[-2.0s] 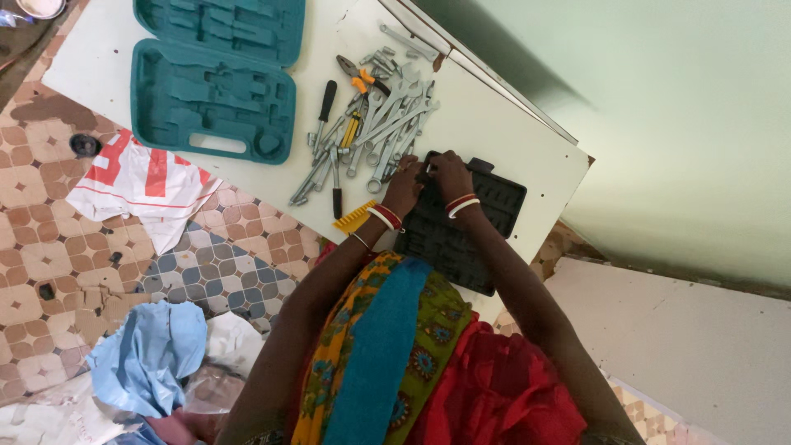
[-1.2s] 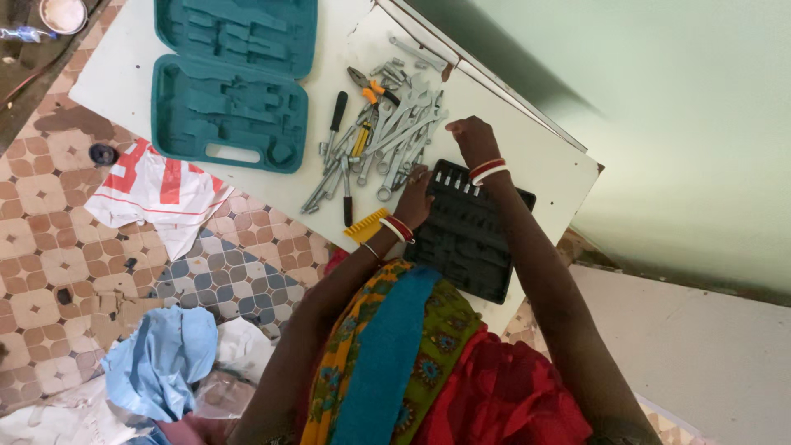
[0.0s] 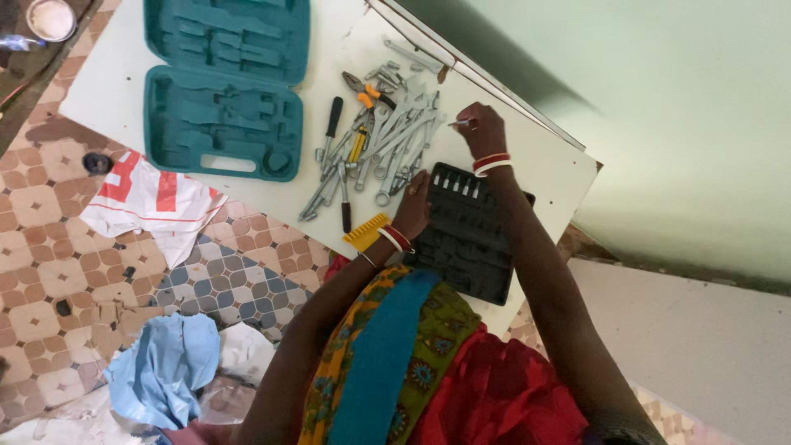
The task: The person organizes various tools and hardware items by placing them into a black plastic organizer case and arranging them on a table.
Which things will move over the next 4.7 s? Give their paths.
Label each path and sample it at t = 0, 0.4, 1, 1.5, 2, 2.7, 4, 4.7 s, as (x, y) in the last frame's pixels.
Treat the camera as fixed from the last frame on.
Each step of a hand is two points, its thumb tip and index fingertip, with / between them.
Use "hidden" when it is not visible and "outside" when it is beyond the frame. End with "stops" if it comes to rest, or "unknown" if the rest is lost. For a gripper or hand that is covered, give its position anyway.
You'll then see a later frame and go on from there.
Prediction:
small silver bit socket: (459, 122) (506, 180) (488, 198) (482, 196) (482, 197) (483, 195) hidden (483, 197)
left hand: (426, 203)/(427, 173) (423, 200)/(423, 174) (424, 201)/(424, 174) (424, 201)/(424, 173) (424, 201)/(425, 175) (422, 198)/(423, 172) (421, 208)/(422, 175) (431, 204)/(429, 199)
right hand: (456, 125)/(463, 119) (508, 184)/(509, 174) (484, 207)/(491, 187) (483, 203)/(486, 189) (483, 205)/(487, 194) (482, 201)/(488, 188) (410, 155)/(407, 155) (388, 174)/(393, 169)

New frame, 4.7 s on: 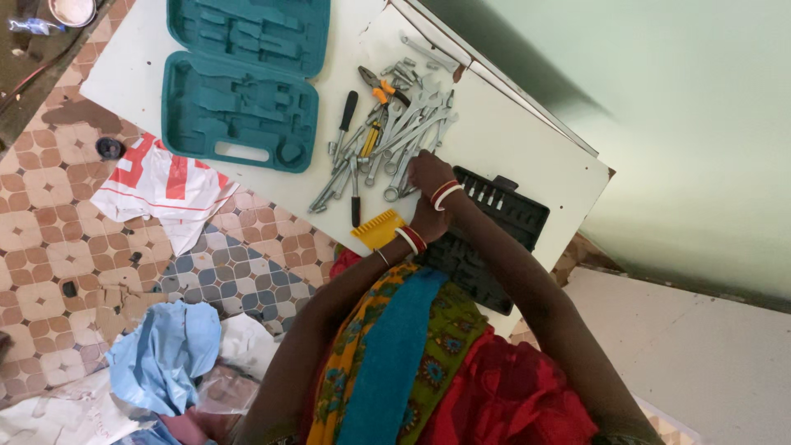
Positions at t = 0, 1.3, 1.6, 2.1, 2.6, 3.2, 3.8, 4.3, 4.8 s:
small silver bit socket: hidden (529, 222) (527, 219) (525, 218) (523, 216) hidden hidden (518, 199) (518, 199)
small silver bit socket: hidden hidden hidden hidden hidden hidden hidden (538, 192) (519, 214)
left hand: (451, 211)/(449, 205) (449, 214)/(443, 181) (450, 214)/(443, 180) (449, 213)/(444, 180) (449, 210)/(444, 177) (449, 208)/(443, 175) (452, 210)/(453, 190) (443, 209)/(438, 176) (445, 208)/(440, 176)
right hand: (410, 178)/(415, 174) (514, 222)/(518, 216) (526, 215)/(523, 211) (521, 213)/(518, 215) (518, 208)/(516, 207) (500, 177)/(496, 178) (436, 162)/(438, 150) (526, 197)/(530, 190) (514, 216)/(519, 209)

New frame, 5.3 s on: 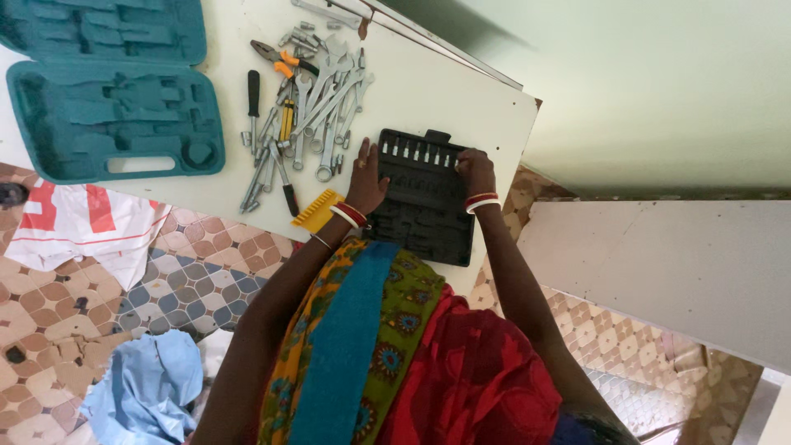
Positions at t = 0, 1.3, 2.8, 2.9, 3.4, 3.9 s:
small silver bit socket: (457, 163) (445, 144) stops
small silver bit socket: hidden hidden (482, 145) (479, 151) (459, 149) (458, 145)
right hand: (462, 159)/(460, 154) (473, 125)/(473, 116) (486, 147)/(489, 146) (479, 151)/(482, 149) (458, 152)/(465, 146) (462, 146)/(463, 143)

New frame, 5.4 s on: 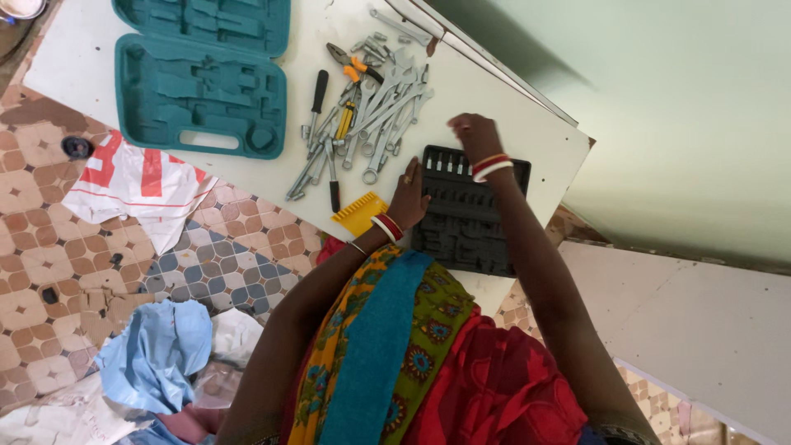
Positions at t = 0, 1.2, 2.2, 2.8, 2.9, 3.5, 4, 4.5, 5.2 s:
small silver bit socket: hidden (541, 179) (524, 184) (525, 179) (524, 177) (515, 188) (499, 208) hidden hidden
right hand: (459, 126)/(451, 124) (539, 178)/(543, 173) (527, 185)/(527, 179) (530, 185)/(523, 178) (526, 180)/(525, 183) (521, 247)/(505, 219) (485, 403)/(456, 378) (463, 138)/(452, 120) (411, 40)/(402, 45)

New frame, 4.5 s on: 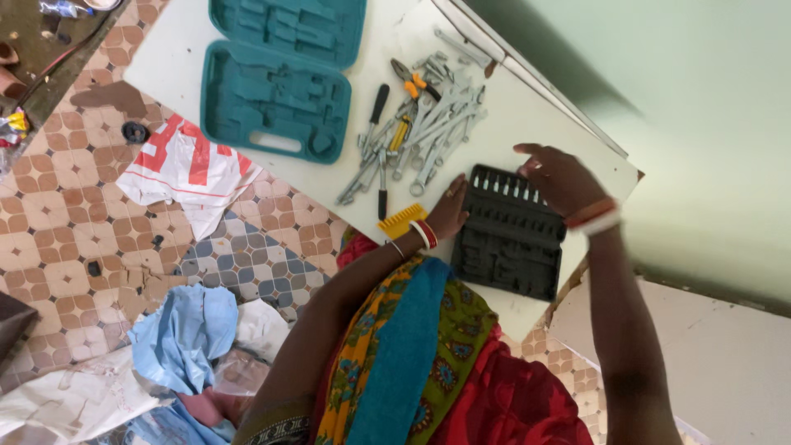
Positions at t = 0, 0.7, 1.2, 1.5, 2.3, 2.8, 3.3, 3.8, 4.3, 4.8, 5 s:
yellow plastic key holder: (403, 220) (403, 220) (403, 220) (403, 220) (403, 220) (403, 220) (415, 250) (410, 230) stops
pair of silver wrenches: (440, 126) (440, 126) (440, 126) (440, 126) (440, 126) (441, 127) (442, 128) (443, 129) (371, 73) (391, 77) (386, 80)
large silver wrench: hidden hidden hidden hidden hidden hidden hidden hidden (438, 129) (442, 117) (457, 71)
left hand: (467, 213)/(464, 180) (464, 215)/(475, 188) (464, 212)/(475, 185) (464, 213)/(474, 187) (464, 215)/(474, 186) (464, 212)/(474, 183) (462, 200)/(466, 183) (435, 151)/(424, 120) (384, 106)/(365, 91) (401, 114)/(391, 88) (424, 138)/(418, 121)
right hand: (528, 168)/(518, 149) (473, 60)/(463, 63) (484, 73)/(482, 70) (493, 104)/(491, 99) (460, 68)/(464, 65) (411, 113)/(408, 111) (424, 98)/(426, 99) (459, 134)/(462, 134) (437, 134)/(431, 127) (448, 149)/(440, 138) (447, 127)/(443, 117)

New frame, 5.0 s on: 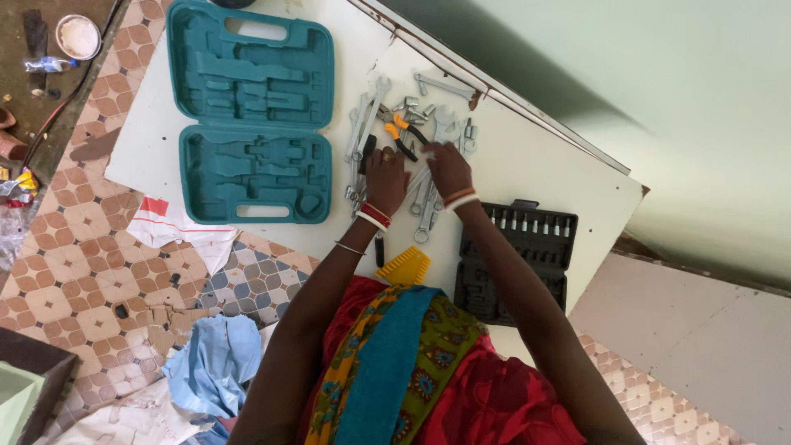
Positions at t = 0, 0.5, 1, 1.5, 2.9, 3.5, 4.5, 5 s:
handful of small metal sockets: hidden hidden (415, 195) (423, 197) (418, 202) (430, 209) (435, 236) hidden
left hand: (408, 174)/(400, 158) (395, 179)/(391, 165) (418, 178)/(426, 186) (424, 177)/(432, 187) (415, 176)/(425, 191) (420, 181)/(434, 194) (442, 218)/(448, 222) (458, 229)/(463, 239)
right hand: (431, 161)/(426, 152) (414, 166)/(422, 163) (458, 165)/(458, 163) (453, 142)/(462, 143) (462, 122)/(475, 120) (437, 203)/(436, 201) (476, 230)/(468, 223) (550, 251)/(547, 247)

